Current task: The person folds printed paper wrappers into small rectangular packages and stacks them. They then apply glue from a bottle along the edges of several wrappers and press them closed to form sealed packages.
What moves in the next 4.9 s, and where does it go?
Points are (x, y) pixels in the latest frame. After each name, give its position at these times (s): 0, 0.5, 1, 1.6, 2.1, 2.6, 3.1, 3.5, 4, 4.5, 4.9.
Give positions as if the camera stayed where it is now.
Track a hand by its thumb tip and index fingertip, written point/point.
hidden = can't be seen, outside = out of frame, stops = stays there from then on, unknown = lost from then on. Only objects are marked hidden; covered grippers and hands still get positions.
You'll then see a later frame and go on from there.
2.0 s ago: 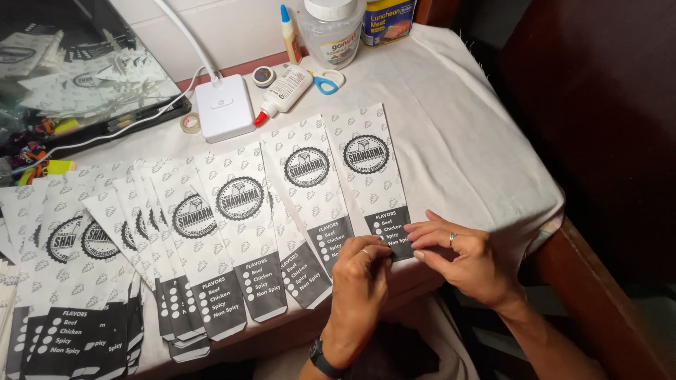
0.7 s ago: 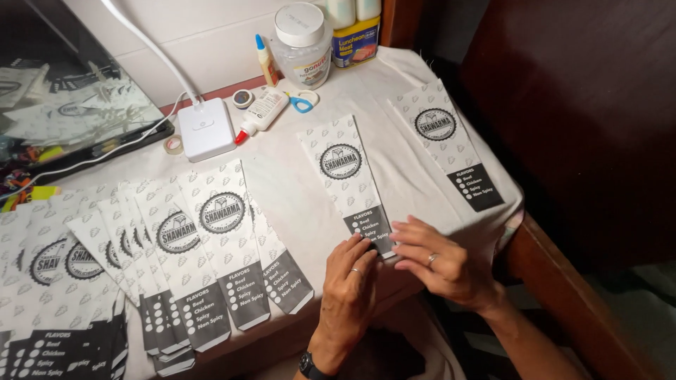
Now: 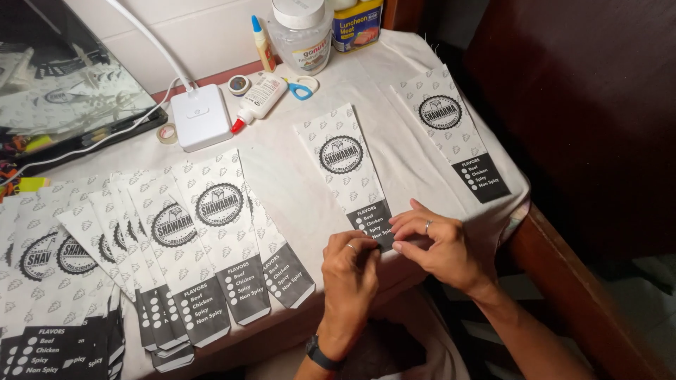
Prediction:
printed shawarma paper wrapper: (350, 176) (352, 177) (367, 170) (424, 146) (430, 146) stops
printed shawarma paper wrapper: (266, 229) (266, 229) (266, 229) (266, 229) (261, 231) (302, 204) (305, 204) (308, 202) (316, 196) (403, 158) (402, 160)
printed shawarma paper wrapper: (227, 231) (227, 231) (227, 231) (227, 231) (227, 231) (272, 206) (275, 205) (275, 205) (279, 200) (358, 165) (358, 165)
left hand: (374, 252)/(376, 246) (386, 247)/(373, 245) (380, 243)/(388, 212) (452, 212)/(453, 193) (313, 281)/(314, 250) (329, 276)/(330, 261) (334, 278)/(330, 272) (326, 274)/(329, 263) (317, 275)/(336, 247) (423, 225)/(428, 207) (426, 230)/(432, 207)
right hand: (393, 243)/(398, 243) (394, 243)/(398, 240) (481, 195)/(480, 180) (485, 192)/(484, 179) (477, 198)/(473, 183) (350, 279)/(339, 262) (351, 272)/(347, 269) (352, 260)/(345, 257) (390, 232)/(375, 228) (453, 207)/(456, 189) (446, 212)/(446, 194)

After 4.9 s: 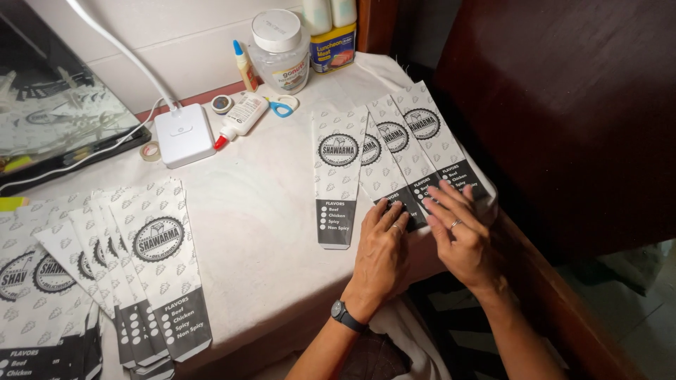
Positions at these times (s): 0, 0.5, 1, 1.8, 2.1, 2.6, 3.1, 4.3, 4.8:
printed shawarma paper wrapper: (338, 175) (327, 187) (317, 194) (319, 194) (337, 184) (346, 182) stops
printed shawarma paper wrapper: (168, 267) (168, 267) (168, 267) (168, 267) (168, 267) (168, 267) (166, 263) (263, 218) (287, 207)
left hand: (405, 234)/(409, 213) (338, 252)/(335, 232) (350, 267)/(345, 258) (343, 263)/(341, 238) (365, 250)/(363, 228) (378, 239)/(370, 221) (221, 323)/(205, 274) (297, 284)/(295, 279) (317, 277)/(314, 252)
right hand: (422, 216)/(420, 200) (403, 227)/(398, 217) (361, 264)/(356, 254) (389, 232)/(374, 230) (404, 227)/(400, 212) (404, 226)/(400, 218) (395, 227)/(392, 219) (309, 278)/(312, 276) (371, 242)/(366, 228)

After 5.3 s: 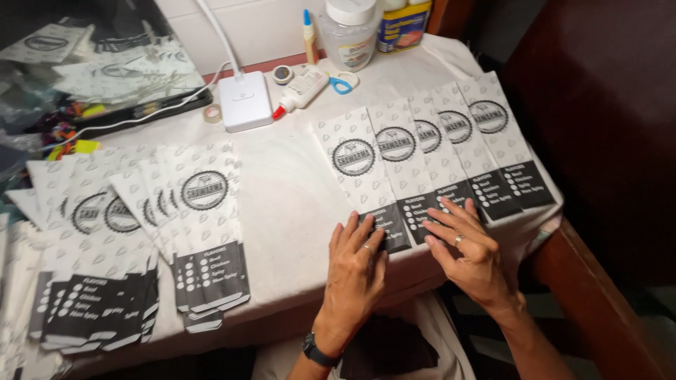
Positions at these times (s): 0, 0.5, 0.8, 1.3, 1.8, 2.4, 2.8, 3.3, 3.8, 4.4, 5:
printed shawarma paper wrapper: (211, 217) (233, 212) (299, 195) (285, 198) (278, 203) (278, 202) (296, 199) (288, 199) (253, 210) stops
printed shawarma paper wrapper: hidden hidden (235, 215) (235, 215) (235, 215) (235, 215) (235, 215) (235, 215) (294, 200) (289, 206) (281, 215)
printed shawarma paper wrapper: hidden (194, 222) (194, 222) (194, 222) (194, 222) (194, 222) (194, 222) (194, 222) (260, 205) (245, 208) (212, 206)
printed shawarma paper wrapper: hidden hidden hidden hidden hidden hidden hidden hidden (213, 229) (207, 231) (162, 240)
left hand: (382, 252)/(384, 229) (282, 291)/(267, 232) (345, 248)/(340, 216) (329, 275)/(325, 252) (328, 280)/(323, 270) (318, 269)/(322, 261) (331, 269)/(331, 244) (336, 263)/(333, 237) (308, 275)/(303, 229) (279, 268)/(269, 241) (236, 245)/(229, 217)
right hand: (429, 237)/(424, 223) (384, 252)/(377, 235) (375, 258)/(367, 240) (342, 278)/(332, 258) (348, 277)/(339, 267) (342, 259)/(342, 260) (384, 246)/(380, 232) (384, 249)/(381, 233) (352, 262)/(341, 244) (321, 285)/(307, 266) (357, 266)/(336, 259)

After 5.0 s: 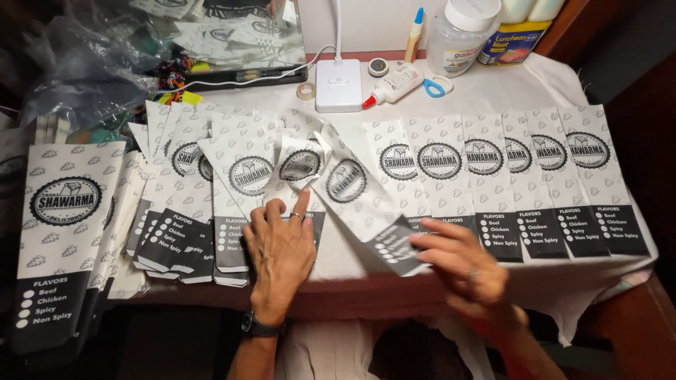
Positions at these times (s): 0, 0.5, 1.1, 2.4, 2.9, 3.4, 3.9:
printed shawarma paper wrapper: (362, 201) (489, 208) (506, 145) (374, 190) stops
printed shawarma paper wrapper: (299, 177) (285, 178) (284, 182) (276, 182) (276, 182) (276, 182) (286, 182)
left hand: (309, 219)/(306, 191) (309, 219)/(308, 186) (308, 214)/(306, 185) (377, 272)/(376, 264) (370, 264)/(371, 266) (325, 274)/(334, 228) (329, 269)/(347, 228)
right hand: (439, 266)/(421, 255) (658, 214)/(656, 214) (639, 195)/(650, 186) (397, 275)/(393, 268) (395, 264)/(398, 267) (401, 267)/(383, 256) (404, 271)/(379, 254)

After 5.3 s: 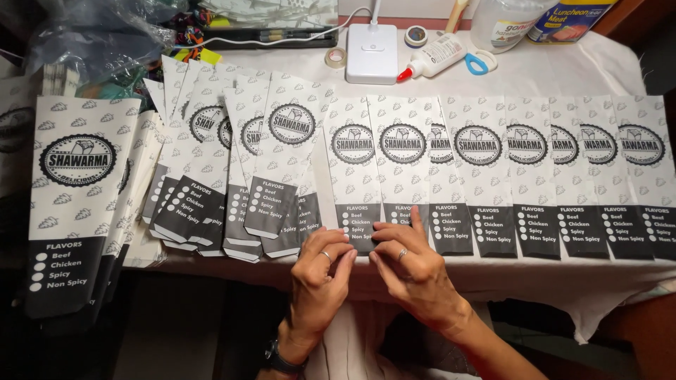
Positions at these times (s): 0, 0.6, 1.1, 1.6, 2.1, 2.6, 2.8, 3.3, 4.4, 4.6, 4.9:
printed shawarma paper wrapper: (283, 151) (283, 151) (305, 161) (309, 154) (221, 127) (209, 140) (209, 140) (209, 140) (218, 137) (239, 148) (259, 163)
printed shawarma paper wrapper: (305, 179) (305, 179) (305, 179) (305, 179) (278, 190) (290, 183) (289, 180) (301, 176) (313, 175) (318, 173) (318, 173)
left hand: (352, 249)/(352, 249) (332, 246)/(326, 228) (311, 236)/(306, 220) (306, 204)/(257, 185) (221, 183)/(181, 167) (313, 266)/(309, 257) (308, 260)/(304, 251) (312, 260)/(307, 251) (232, 195)/(199, 169) (203, 192)/(212, 179) (294, 219)/(267, 204)
right hand: (373, 255)/(376, 256) (377, 255)/(361, 241) (384, 258)/(361, 240) (345, 261)/(318, 244) (341, 259)/(318, 243) (337, 262)/(319, 244) (336, 263)/(333, 239) (331, 266)/(332, 253) (332, 252)/(327, 250) (335, 250)/(327, 251) (339, 250)/(316, 243)

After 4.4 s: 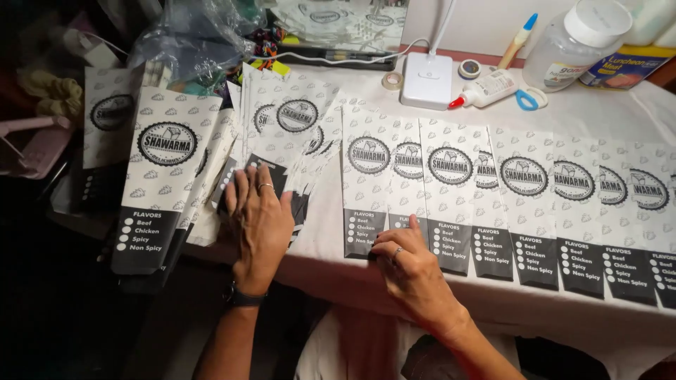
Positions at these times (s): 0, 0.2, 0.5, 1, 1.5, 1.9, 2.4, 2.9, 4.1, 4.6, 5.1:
printed shawarma paper wrapper: (284, 138) (303, 150) (320, 165) (331, 172) (331, 174) (332, 174) (333, 175) (335, 174) (326, 172) stops
white glue bottle with red tip: (487, 89) (487, 89) (487, 89) (487, 89) (487, 89) (487, 89) (487, 89) (487, 89) (490, 85) (507, 78) outside
left hand: (287, 192)/(263, 164) (266, 184)/(276, 174) (345, 220)/(322, 203) (332, 234)/(333, 218) (317, 254)/(317, 246) (318, 252)/(316, 247) (315, 243)/(313, 248) (305, 237)/(316, 234) unknown
right hand: (377, 256)/(373, 253) (379, 255)/(373, 254) (385, 255)/(366, 244) (388, 258)/(369, 244) (333, 254)/(334, 253) (333, 251)/(331, 252) (333, 247)/(337, 250) (336, 248)/(334, 244) (505, 88)/(514, 99) (512, 58)/(513, 75) outside

